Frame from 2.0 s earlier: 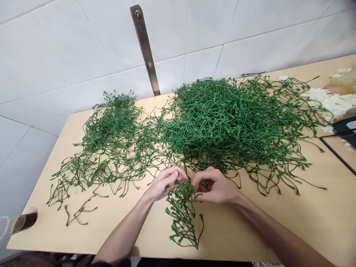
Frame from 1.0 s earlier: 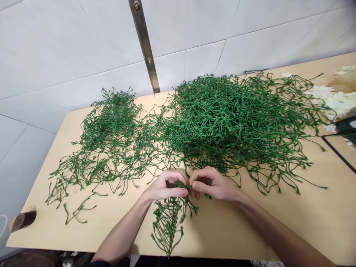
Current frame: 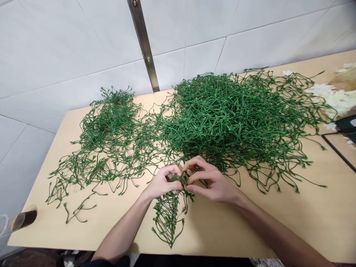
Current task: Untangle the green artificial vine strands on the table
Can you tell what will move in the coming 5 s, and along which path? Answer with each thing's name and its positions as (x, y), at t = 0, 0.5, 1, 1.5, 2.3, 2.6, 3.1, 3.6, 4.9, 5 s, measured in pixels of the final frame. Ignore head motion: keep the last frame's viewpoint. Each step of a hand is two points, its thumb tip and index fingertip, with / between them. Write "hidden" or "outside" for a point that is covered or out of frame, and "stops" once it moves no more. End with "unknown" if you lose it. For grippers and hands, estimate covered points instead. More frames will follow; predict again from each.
green artificial vine bunch: (169, 210) (172, 207) (175, 201) (175, 201) (176, 206) (176, 205) (176, 202) (175, 203) (174, 208) (174, 209)
left hand: (186, 187)/(177, 180) (185, 179)/(178, 175) (180, 175)/(174, 170) (177, 175)/(178, 171) (189, 185)/(187, 180) (187, 178)/(186, 176) (181, 170)/(173, 172) (180, 179)/(176, 171) (186, 184)/(186, 183) (187, 184)/(188, 185)
right hand: (187, 187)/(188, 187) (188, 177)/(189, 180) (189, 183)/(186, 176) (190, 183)/(188, 181) (191, 172)/(188, 176) (191, 168)/(191, 174) (187, 187)/(188, 182) (189, 182)/(189, 177) (194, 193)/(194, 194) (193, 189)/(194, 192)

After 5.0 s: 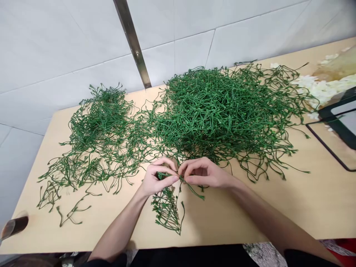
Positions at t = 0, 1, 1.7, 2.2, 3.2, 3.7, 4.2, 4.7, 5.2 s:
green artificial vine bunch: (167, 204) (162, 211) (159, 217) (156, 223) (173, 224) (176, 201) (169, 208) stops
left hand: (180, 178)/(181, 179) (187, 193)/(175, 186) (183, 183)/(178, 183) (182, 193)/(174, 198) (190, 217)/(166, 193) (169, 175)/(150, 176) (158, 160)/(166, 162) unknown
right hand: (186, 183)/(187, 186) (180, 190)/(182, 184) (178, 183)/(183, 177) (181, 194)/(182, 191) (181, 224)/(198, 188) (184, 176)/(212, 176) (188, 164)/(187, 145) (190, 162)/(182, 156) (196, 154)/(192, 148)

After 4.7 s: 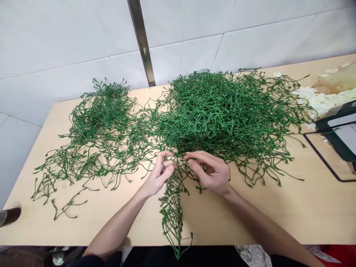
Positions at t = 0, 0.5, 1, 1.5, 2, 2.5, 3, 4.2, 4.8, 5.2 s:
green artificial vine bunch: (169, 206) (170, 206) (171, 202) (173, 208) (171, 210) (166, 206) (167, 208) (164, 212) (164, 199) (166, 201)
right hand: (191, 162)/(184, 156) (197, 154)/(193, 149) (188, 163)/(184, 156) (176, 181)/(176, 179) (179, 176)/(181, 178) (179, 177)/(179, 178) (182, 171)/(176, 173) (169, 198)/(195, 189) (193, 157)/(186, 151) (195, 155)/(194, 133)

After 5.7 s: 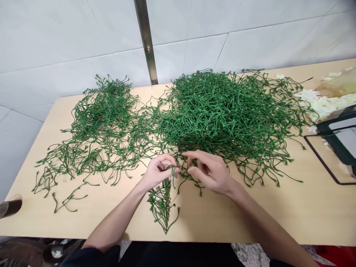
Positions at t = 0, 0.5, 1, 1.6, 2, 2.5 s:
green artificial vine bunch: (161, 200) (158, 203) (156, 207) (165, 208) (166, 208) (157, 196)
left hand: (182, 174)/(174, 167) (185, 182)/(177, 174) (187, 187)/(169, 188) (174, 196)/(162, 186) (174, 193)/(156, 187) (165, 156)/(168, 163)
right hand: (186, 169)/(181, 157) (178, 183)/(183, 181) (178, 177)/(187, 187) (172, 207)/(195, 187) (179, 194)/(206, 188) (191, 154)/(190, 141)

